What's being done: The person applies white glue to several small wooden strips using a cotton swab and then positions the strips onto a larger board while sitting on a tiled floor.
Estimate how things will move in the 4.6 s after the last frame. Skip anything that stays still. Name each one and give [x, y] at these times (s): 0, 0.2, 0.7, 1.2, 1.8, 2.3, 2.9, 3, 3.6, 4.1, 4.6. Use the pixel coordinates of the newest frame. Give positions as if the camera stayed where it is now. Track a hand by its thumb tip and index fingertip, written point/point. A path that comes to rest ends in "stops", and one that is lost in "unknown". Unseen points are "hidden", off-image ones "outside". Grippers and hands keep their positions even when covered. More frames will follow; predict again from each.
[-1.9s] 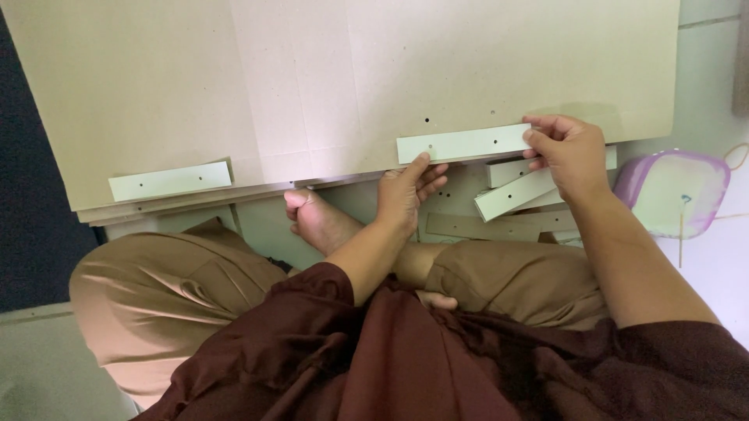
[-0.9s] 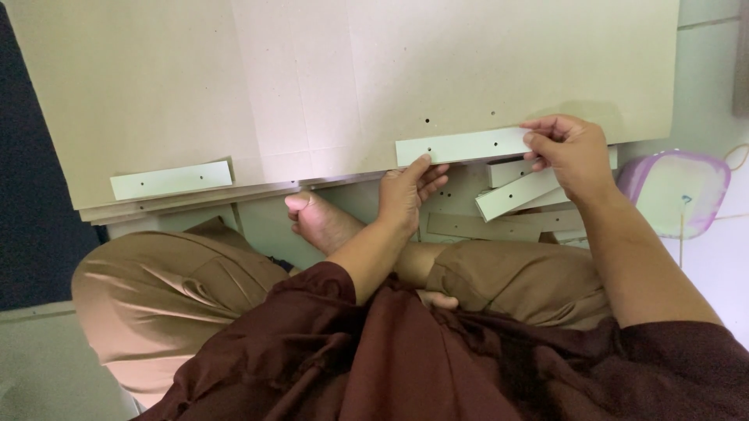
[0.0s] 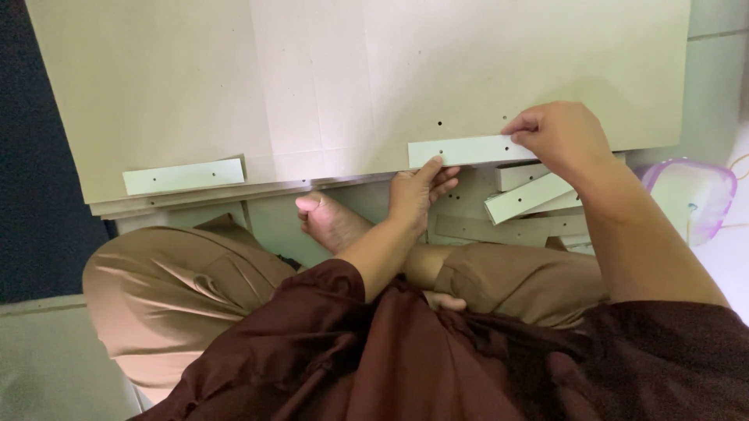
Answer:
white strip with two holes: [474, 150] [475, 152] [475, 152] [475, 152] [472, 150] [472, 151] [537, 76] [603, 78] [534, 119] [529, 116] [524, 136]
left hand: [440, 161]/[445, 164] [440, 161]/[445, 164] [441, 161]/[446, 166] [442, 162]/[445, 166] [439, 161]/[441, 165] [438, 158]/[438, 164] [414, 155]/[424, 164] [417, 156]/[425, 163] [454, 158]/[451, 160] [454, 156]/[444, 155] [450, 159]/[444, 153]
right hand: [517, 138]/[508, 134] [514, 141]/[505, 137] [514, 145]/[507, 138] [515, 143]/[507, 138] [521, 144]/[521, 131] [524, 143]/[522, 134] [561, 154]/[560, 148] [535, 160]/[536, 154] [469, 158]/[476, 159] [530, 151]/[537, 140] [588, 151]/[585, 108]

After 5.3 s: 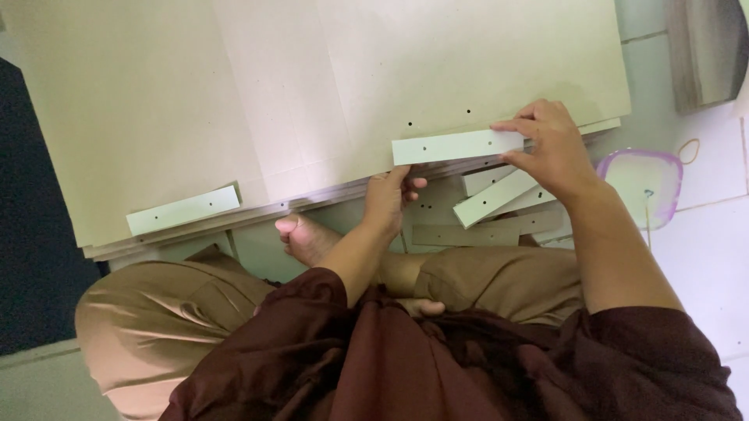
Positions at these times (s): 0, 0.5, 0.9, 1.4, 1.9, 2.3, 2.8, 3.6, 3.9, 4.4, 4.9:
white strip with two holes: [458, 146] [451, 145] [449, 146] [449, 144] [444, 145] [444, 146] [453, 131] [471, 131] [471, 139] [466, 137] [489, 81]
right hand: [502, 155]/[497, 127] [494, 151]/[485, 125] [493, 149]/[483, 124] [492, 149]/[485, 123] [500, 151]/[491, 123] [499, 153]/[495, 126] [506, 150]/[508, 119] [520, 147]/[518, 118] [522, 144]/[520, 114] [517, 142]/[517, 112] [526, 113]/[556, 84]

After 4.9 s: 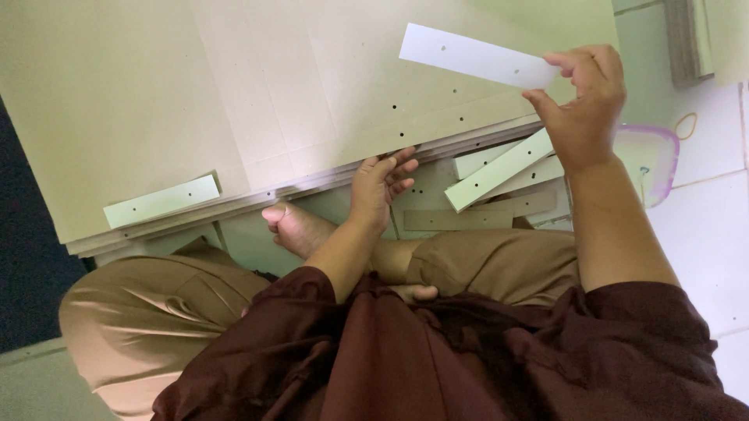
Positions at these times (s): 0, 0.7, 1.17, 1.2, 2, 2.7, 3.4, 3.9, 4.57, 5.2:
white strip with two holes: [479, 58] [434, 129] stops
left hand: [394, 159]/[395, 157] [403, 152]/[395, 169] [403, 144]/[407, 151] [403, 144]/[408, 151] [405, 143]/[411, 152] [402, 143]/[410, 150] [402, 146]/[413, 153] [424, 142]/[433, 146] [456, 131]/[463, 134] [459, 138]/[462, 129]
right hand: [518, 91]/[548, 60] [487, 131]/[485, 100] [491, 133]/[487, 101] [490, 133]/[487, 101] [489, 133]/[484, 101] [487, 121]/[486, 110] [482, 104]/[482, 96] [485, 99]/[487, 91] [484, 103]/[483, 97] [482, 111]/[476, 104]

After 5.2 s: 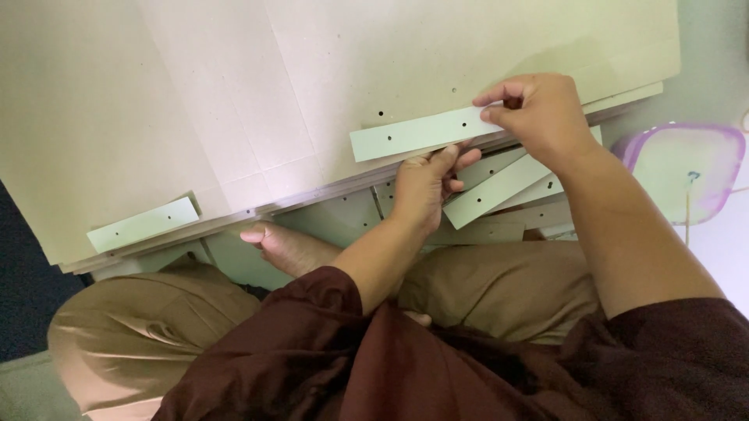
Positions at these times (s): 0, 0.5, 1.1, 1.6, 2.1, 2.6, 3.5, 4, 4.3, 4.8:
left hand: [456, 146]/[461, 133] [451, 138]/[459, 139] [452, 139]/[456, 146] [450, 138]/[456, 147] [450, 137]/[458, 145] [397, 139]/[408, 153] [375, 151]/[390, 167] [379, 159]/[385, 162] [375, 157]/[388, 167] [372, 156]/[388, 168]
right hand: [484, 114]/[476, 104] [482, 113]/[474, 107] [478, 117]/[470, 108] [474, 114]/[471, 104] [469, 120]/[466, 111] [469, 134]/[460, 129] [466, 136]/[460, 118] [456, 136]/[446, 120] [455, 140]/[444, 118] [437, 148]/[433, 120]

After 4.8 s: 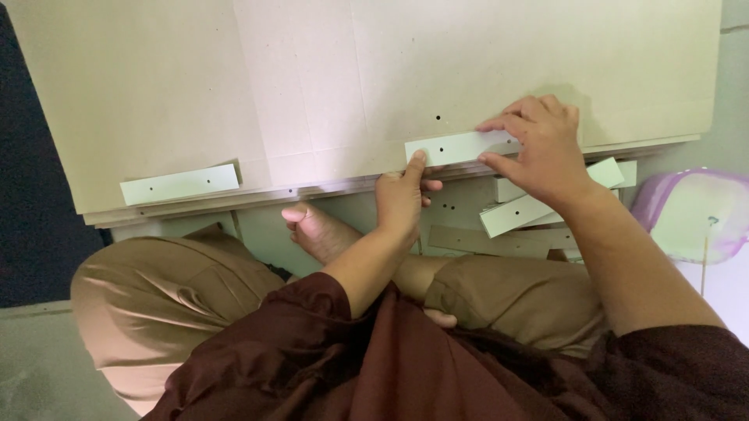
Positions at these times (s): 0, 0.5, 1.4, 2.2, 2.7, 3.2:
left hand: [420, 155]/[432, 169] [421, 153]/[431, 166] [436, 162]/[432, 174] stops
right hand: [481, 157]/[483, 130] [455, 150]/[456, 135] [449, 144]/[452, 135] [535, 130]/[535, 117] [527, 132]/[533, 123] [539, 130]/[541, 124]

